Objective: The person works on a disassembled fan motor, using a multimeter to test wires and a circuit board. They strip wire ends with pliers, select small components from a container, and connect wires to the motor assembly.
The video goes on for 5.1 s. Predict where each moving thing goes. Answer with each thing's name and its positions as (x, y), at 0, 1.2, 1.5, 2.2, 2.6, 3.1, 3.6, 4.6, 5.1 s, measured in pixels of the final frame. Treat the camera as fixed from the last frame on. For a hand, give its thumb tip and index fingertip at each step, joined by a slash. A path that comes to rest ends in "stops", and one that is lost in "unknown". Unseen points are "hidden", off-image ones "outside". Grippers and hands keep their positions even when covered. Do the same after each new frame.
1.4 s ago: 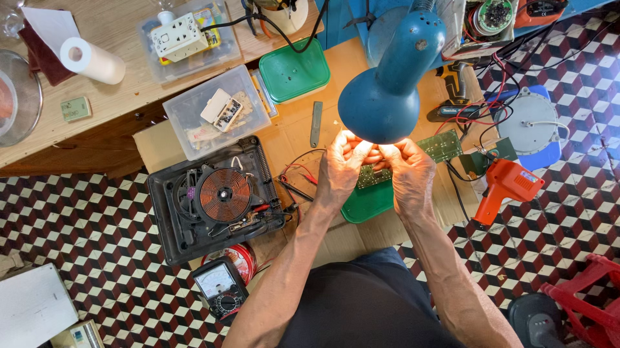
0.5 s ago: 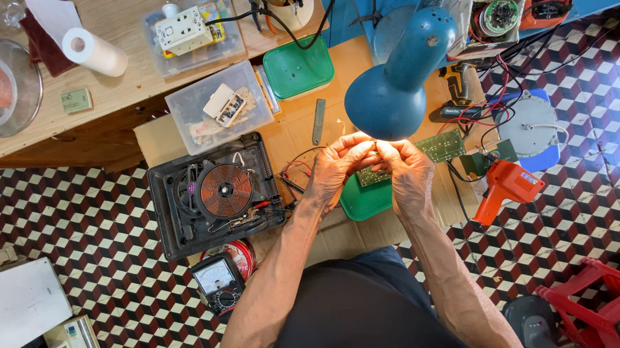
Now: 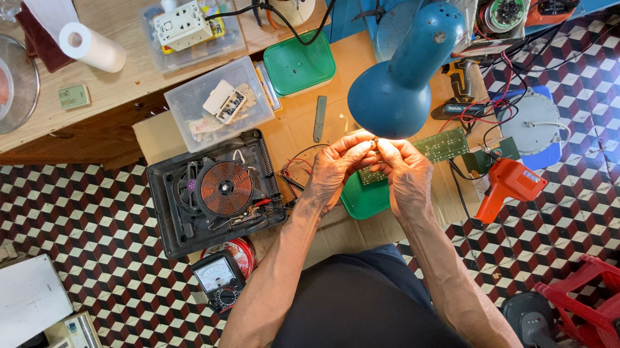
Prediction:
tiny electronic component: (374, 143) (295, 183) (259, 203) (258, 224) (314, 208) (382, 185) (388, 184) (396, 223) (352, 222)
left hand: (364, 147)/(373, 139) (284, 190)/(291, 181) (252, 212)/(259, 201) (251, 233)/(254, 226) (300, 206)/(309, 201) (376, 190)/(370, 179) (377, 188)/(372, 181) (383, 224)/(386, 217) (345, 230)/(348, 226)
right hand: (385, 144)/(378, 142) (302, 180)/(300, 183) (281, 144)/(282, 147) (270, 137)/(269, 138) (323, 217)/(319, 207) (384, 194)/(377, 186) (402, 192)/(395, 184) (413, 239)/(403, 228) (414, 234)/(404, 229)

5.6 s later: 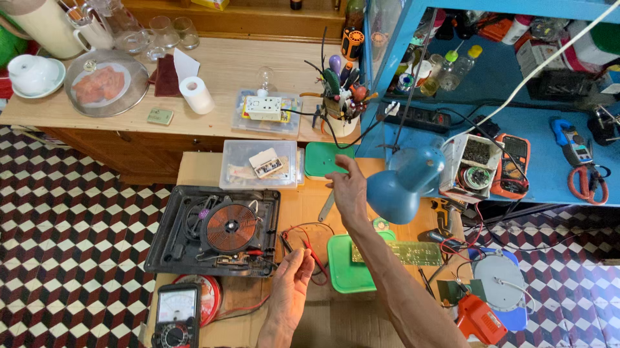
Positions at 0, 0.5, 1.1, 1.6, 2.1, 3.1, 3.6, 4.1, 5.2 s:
needle-nose pliers with yellow-orange handles: (322, 98) (322, 98) (322, 98) (322, 98) (312, 92) (358, 293) (399, 301) (374, 302) (378, 300)
tiny electronic component: (306, 250) (274, 192) (273, 193) (272, 202) (261, 213) (285, 253) (338, 263) (354, 260) (358, 261)
left hand: (296, 255)/(301, 253) (266, 195)/(271, 194) (263, 194)/(271, 195) (262, 203)/(270, 203) (253, 214)/(260, 214) (280, 266)/(282, 257) (337, 277)/(331, 260) (352, 271)/(345, 253) (356, 272)/(347, 252)
right hand: (333, 172)/(336, 157) (333, 102)/(328, 99) (341, 62)/(336, 61) (315, 82)/(317, 83) (324, 85)/(329, 84) (368, 270)/(351, 268) (394, 315)/(377, 315) (375, 315)/(357, 311) (376, 311)/(366, 315)

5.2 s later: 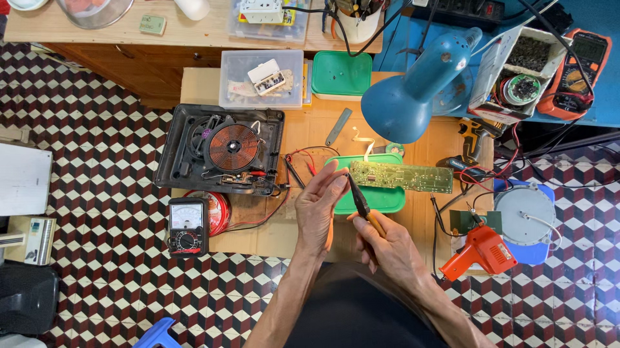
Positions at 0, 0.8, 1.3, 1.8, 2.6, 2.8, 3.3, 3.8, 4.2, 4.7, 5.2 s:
needle-nose pliers with yellow-orange handles: (365, 213) (373, 218) (374, 218) (375, 219) (372, 216) (373, 218) (376, 220) (367, 224) (364, 223) (368, 222) (373, 221)
tiny electronic component: (346, 172) (357, 182) (357, 183) (360, 183) (352, 183) (352, 184) (350, 179) (349, 183) (350, 184) (355, 184) (361, 183)
left hand: (341, 182)/(336, 164) (346, 188)/(356, 183) (346, 187)/(357, 185) (352, 188)/(362, 187) (347, 192)/(351, 185) (348, 193)/(353, 186) (341, 190)/(347, 183) (343, 189)/(353, 185) (344, 190)/(354, 185) (348, 190)/(357, 185) (354, 189)/(362, 184)
right hand: (359, 221)/(351, 225) (367, 227)/(359, 218) (366, 226)/(362, 222) (365, 225)/(367, 235) (369, 222)/(372, 209) (366, 221)/(371, 216) (368, 227)/(365, 228) (363, 225)/(354, 238) (362, 226)/(355, 239) (366, 225)/(359, 238) (370, 221)/(364, 238)

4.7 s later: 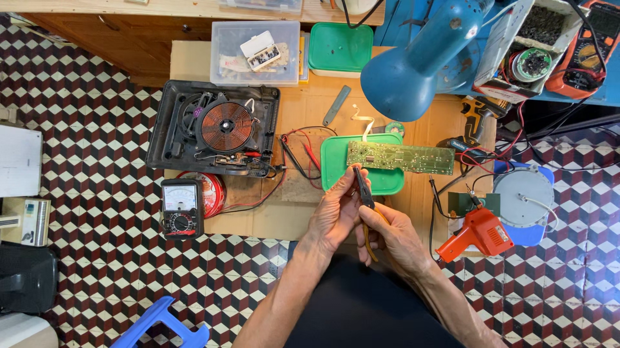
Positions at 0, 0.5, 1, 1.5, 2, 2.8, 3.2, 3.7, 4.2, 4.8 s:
needle-nose pliers with yellow-orange handles: (368, 207) (373, 206) (381, 207) (395, 203) (381, 211) (373, 209) (372, 208) (374, 212) (391, 209) (372, 210)
tiny electronic component: (355, 167) (361, 166) (360, 164) (368, 169) (364, 164) (359, 169) (358, 170) (358, 172) (356, 168) (351, 169)
right hand: (366, 210)/(358, 223) (370, 206)/(364, 223) (379, 208)/(361, 214) (388, 204)/(377, 211) (381, 214)/(364, 225) (377, 210)/(365, 227) (378, 210)/(369, 230) (378, 214)/(363, 229) (388, 214)/(375, 218) (371, 214)/(358, 220)

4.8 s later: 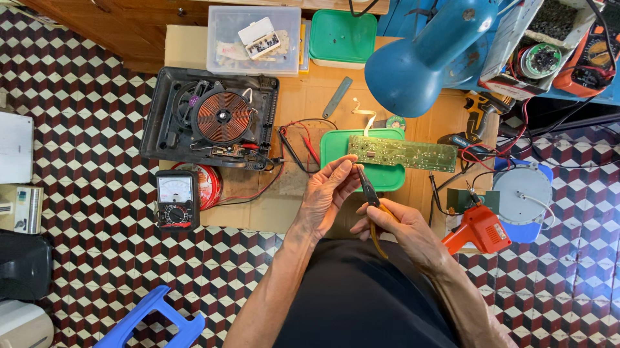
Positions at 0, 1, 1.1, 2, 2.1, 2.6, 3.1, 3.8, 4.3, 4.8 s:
needle-nose pliers with yellow-orange handles: (374, 205) (375, 207) (376, 207) (370, 190) (368, 185) (359, 171) (366, 168) stops
tiny electronic component: (354, 162) (353, 167) (354, 167) (357, 149) (355, 140) (356, 127) stops
left hand: (344, 166)/(353, 159) (342, 168)/(353, 164) (342, 168)/(353, 164) (346, 150)/(355, 147) (345, 142)/(354, 140) (349, 127)/(358, 124) stops
right hand: (373, 209)/(359, 215) (377, 210)/(364, 221) (377, 211)/(365, 222) (371, 191)/(358, 203) (369, 189)/(353, 197) (361, 175)/(342, 184) (369, 172)/(351, 183) stops

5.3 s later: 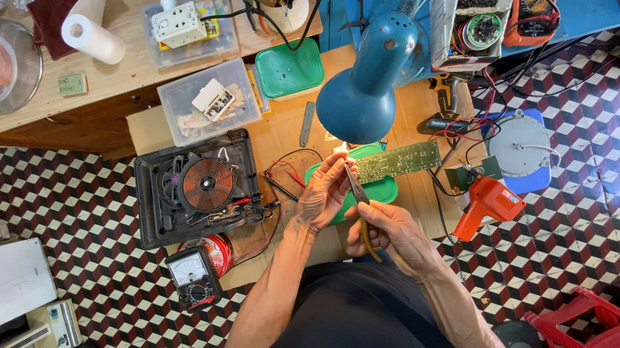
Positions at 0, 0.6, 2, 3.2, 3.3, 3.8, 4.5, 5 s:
needle-nose pliers with yellow-orange handles: (362, 201) (366, 202) (367, 202) (370, 212) (369, 213) (370, 215) stops
tiny electronic component: (344, 159) (345, 159) (348, 162) (349, 171) (349, 173) (345, 176) (345, 181) (346, 182)
left hand: (337, 163)/(344, 154) (335, 163)/(343, 153) (337, 166)/(345, 156) (338, 168)/(345, 168) (339, 170)/(344, 170) (337, 175)/(341, 178) stops
right hand: (367, 205)/(351, 218) (370, 205)/(353, 216) (370, 204)/(358, 219) (371, 217)/(355, 220) (371, 217)/(354, 220) (372, 218)/(358, 228) (373, 220)/(361, 233) (373, 221)/(363, 239)

